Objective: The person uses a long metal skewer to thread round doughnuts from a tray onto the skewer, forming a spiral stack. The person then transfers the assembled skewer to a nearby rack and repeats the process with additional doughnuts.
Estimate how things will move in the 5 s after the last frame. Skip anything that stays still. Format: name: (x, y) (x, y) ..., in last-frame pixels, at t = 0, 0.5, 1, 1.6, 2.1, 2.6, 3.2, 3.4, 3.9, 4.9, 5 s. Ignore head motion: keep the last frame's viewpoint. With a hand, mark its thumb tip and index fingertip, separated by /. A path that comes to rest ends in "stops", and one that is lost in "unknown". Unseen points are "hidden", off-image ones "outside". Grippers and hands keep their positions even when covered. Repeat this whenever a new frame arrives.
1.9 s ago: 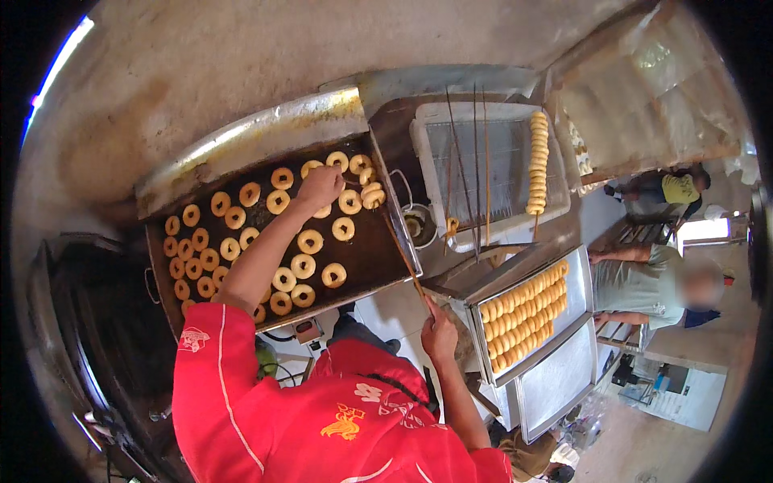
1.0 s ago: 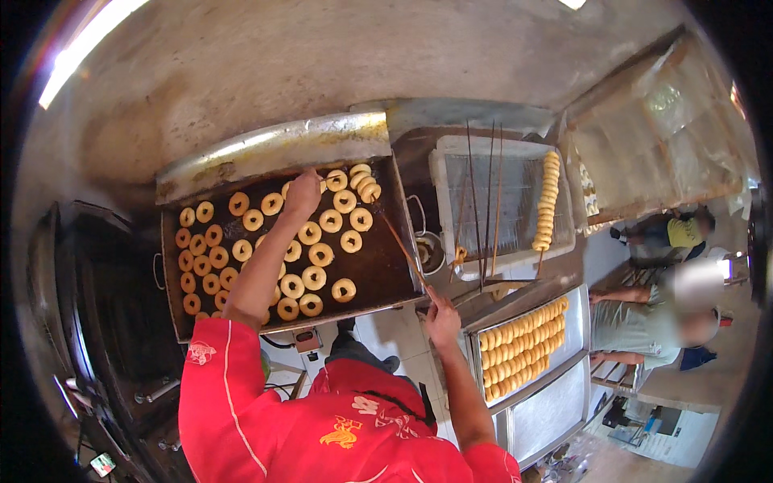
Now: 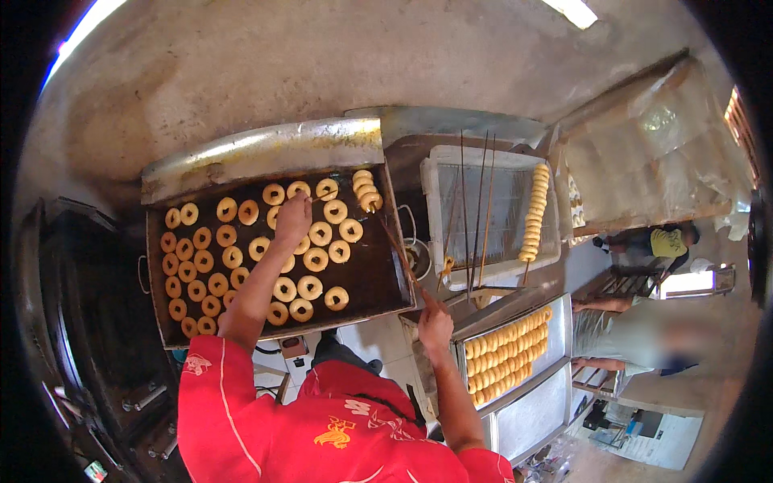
long doughnut skewer: (390, 238) (387, 257) (398, 305) (392, 262) (379, 254) (380, 299) (359, 263) (359, 256) (360, 253) (348, 268) (341, 265)
short wooden stick: (318, 198) (331, 195) (330, 219) (329, 204) (328, 191) (313, 202) (296, 214) (305, 212) (287, 209) (261, 212) (262, 217)
left hand: (309, 201)/(305, 204) (321, 189)/(319, 190) (328, 227)/(324, 226) (336, 183)/(330, 183) (317, 185)/(316, 186) (294, 237)/(289, 238) (286, 210)/(287, 210) (297, 207)/(296, 208) (274, 210)/(272, 211) (264, 225)/(262, 226) (250, 219)/(247, 222)
right hand: (427, 309)/(426, 289) (428, 337)/(428, 325) (448, 368)/(445, 353) (434, 336)/(432, 321) (430, 340)/(428, 327) (439, 353)/(434, 339) (419, 326)/(414, 313) (414, 318)/(410, 304) (425, 322)/(425, 312) (414, 308)/(413, 302) (408, 307)/(408, 300)

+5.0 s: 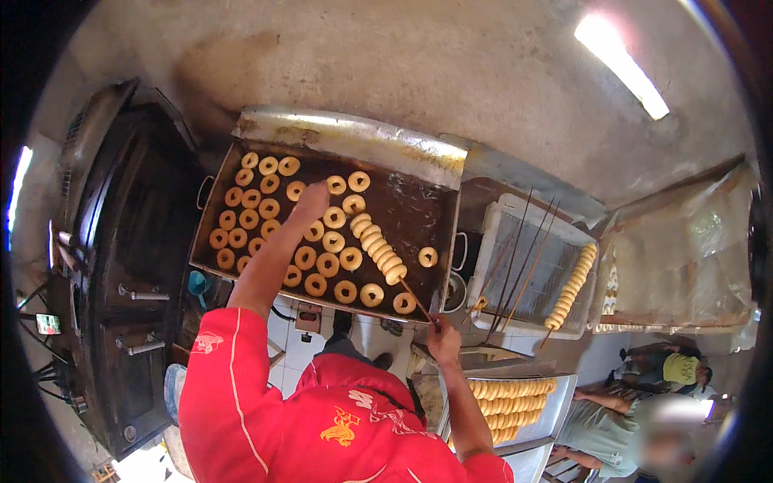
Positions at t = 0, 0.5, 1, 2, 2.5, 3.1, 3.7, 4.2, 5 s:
long doughnut skewer: (389, 262) (382, 264) (362, 243) (363, 251) (381, 288) (363, 259) (337, 246) (314, 216) (302, 201)
short wooden stick: (339, 191) (331, 224) (315, 200) (299, 203) hidden hidden hidden (243, 159) (191, 271)
left hand: (328, 189)/(323, 191) (319, 220)/(317, 221) (307, 202)/(304, 203) (285, 202)/(285, 202) (285, 225)/(282, 221) (281, 202)/(278, 203) (258, 201)/(256, 202) (226, 158)/(225, 159) (183, 290)/(188, 290)
right hand: (432, 324)/(434, 318) (433, 320)/(436, 316) (418, 303)/(420, 296) (430, 317)/(432, 316) (431, 322)/(436, 318) (417, 303)/(422, 299) (399, 286)/(404, 281) (380, 271)/(384, 270) (357, 270)/(368, 276)

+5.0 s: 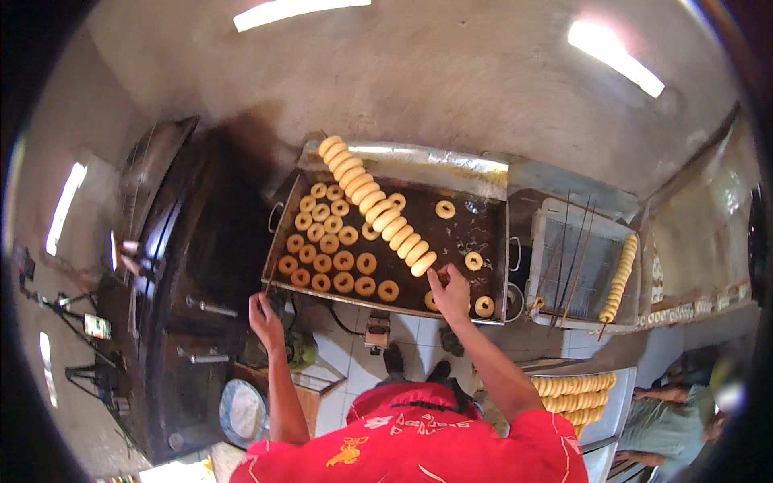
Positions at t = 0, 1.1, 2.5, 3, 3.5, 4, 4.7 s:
long doughnut skewer: (379, 210) (613, 280) stops
long doughnut skewer: (579, 268) (579, 268) (533, 350) (511, 329) (478, 302) (484, 266) (497, 266)
short wooden stick: (269, 278) (433, 274) (465, 292) (460, 243) (425, 235) (429, 210) (439, 210)
left hand: (261, 295)/(265, 296) (417, 287)/(413, 288) (459, 286)/(458, 283) (458, 250)/(455, 247) (416, 234)/(413, 231) (422, 209)/(419, 208) (429, 210)/(427, 207)
right hand: (430, 272)/(439, 278) (588, 321)/(592, 324) (562, 394)/(557, 376) (527, 396)/(528, 377) (507, 371)/(506, 351) (513, 338)/(512, 319) (521, 328)/(520, 312)

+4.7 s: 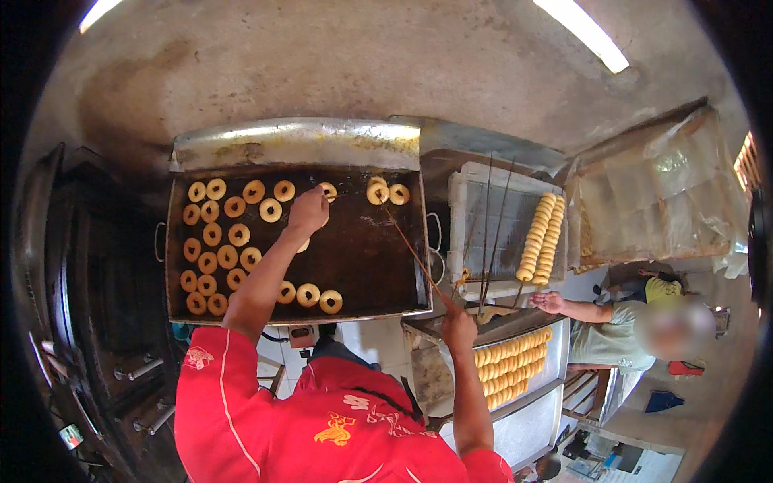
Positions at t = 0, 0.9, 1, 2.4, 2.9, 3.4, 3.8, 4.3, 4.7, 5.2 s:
long doughnut skewer: (413, 251) (399, 295) (402, 298) (421, 307) (403, 304) (392, 305) (370, 295) (357, 268) (345, 271) (316, 253)
short wooden stick: (336, 196) (362, 241) (366, 245) (336, 300) (302, 287) (302, 294) (276, 280) (254, 242) (274, 249) (238, 238)
left hand: (325, 199)/(321, 195) (350, 238)/(346, 236) (353, 239)/(349, 237) (327, 303)/(323, 300) (296, 284)/(290, 280) (294, 302)/(288, 300) (269, 286)/(264, 286) (257, 250)/(253, 251) (264, 251)/(261, 253) (231, 243)/(229, 241)
right hand: (451, 313)/(446, 296) (430, 361)/(427, 346) (431, 359)/(428, 344) (489, 321)/(481, 315) (481, 310)/(472, 305) (458, 315)/(450, 309) (437, 313)/(429, 306) (432, 298)/(423, 289) (403, 300)/(397, 291) (394, 289)/(386, 281)

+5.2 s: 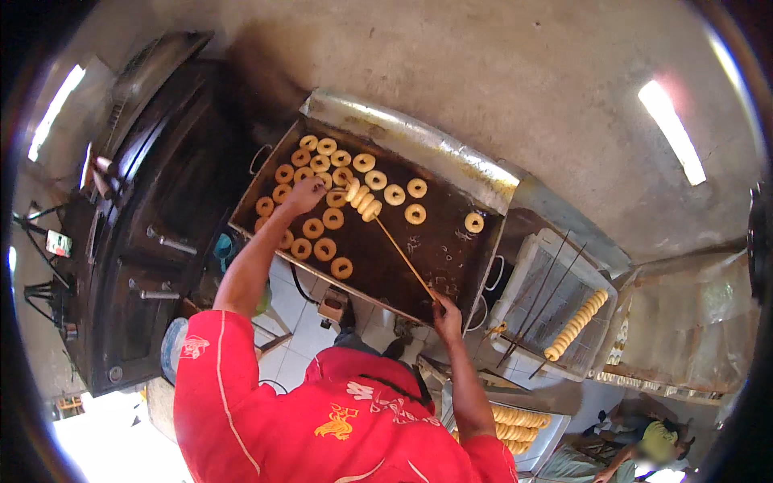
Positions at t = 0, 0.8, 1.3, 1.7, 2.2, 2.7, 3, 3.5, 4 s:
long doughnut skewer: (393, 242) (404, 293) (389, 281) (379, 270) (364, 259) (366, 250) (396, 270) (370, 245) (357, 225)
short wooden stick: (336, 191) (320, 246) (309, 236) (300, 220) (283, 210) (296, 214) (334, 217) (313, 204) (307, 186)
left hand: (328, 191)/(326, 189) (317, 254)/(313, 254) (304, 240)/(300, 239) (290, 225)/(288, 224) (275, 217)/(272, 216) (287, 215)/(285, 216) (327, 223)/(324, 224) (309, 209)/(306, 206) (297, 188)/(296, 186)
right hand: (440, 306)/(437, 296) (474, 325)/(467, 316) (455, 315)/(448, 306) (440, 301)/(433, 291) (417, 287)/(410, 277) (428, 301)/(423, 291) (451, 320)/(446, 308) (425, 291)/(420, 280) (410, 280)/(406, 268)

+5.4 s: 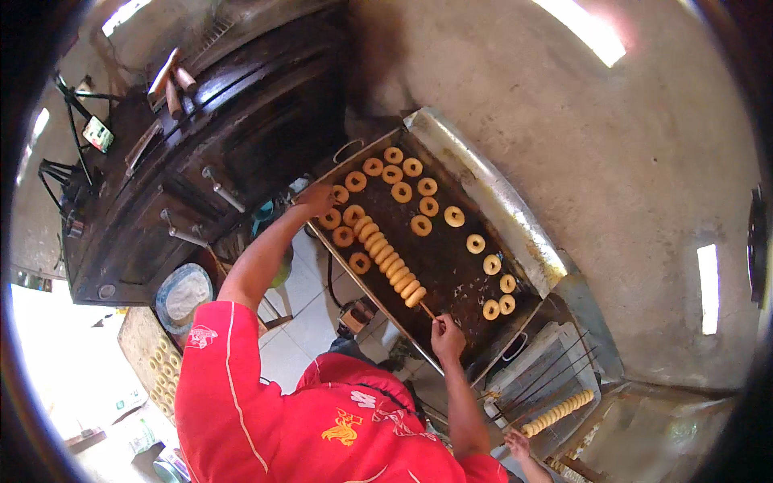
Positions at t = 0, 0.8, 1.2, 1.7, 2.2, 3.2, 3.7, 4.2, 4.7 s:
long doughnut skewer: (391, 266) (455, 314) (457, 280) (455, 253) (442, 234) (479, 266) (558, 398) (565, 431) (562, 435)
short wooden stick: (338, 197) (420, 214) (432, 217) (434, 185) (416, 164) (468, 203) (471, 307) (473, 350) (474, 349)
left hand: (336, 197)/(333, 193) (416, 225)/(412, 222) (426, 215)/(424, 212) (429, 188)/(426, 186) (417, 161)/(414, 158) (440, 212)/(442, 214) (451, 305)/(448, 308) (457, 349)/(453, 351) (453, 349)/(450, 352)
right hand: (438, 322)/(441, 322) (467, 372)/(470, 372) (467, 343)/(469, 342) (464, 323)/(467, 321) (457, 314)/(459, 313) (449, 332)/(446, 336) (508, 420)/(504, 422) (525, 446)/(526, 448) (514, 418)/(521, 418)

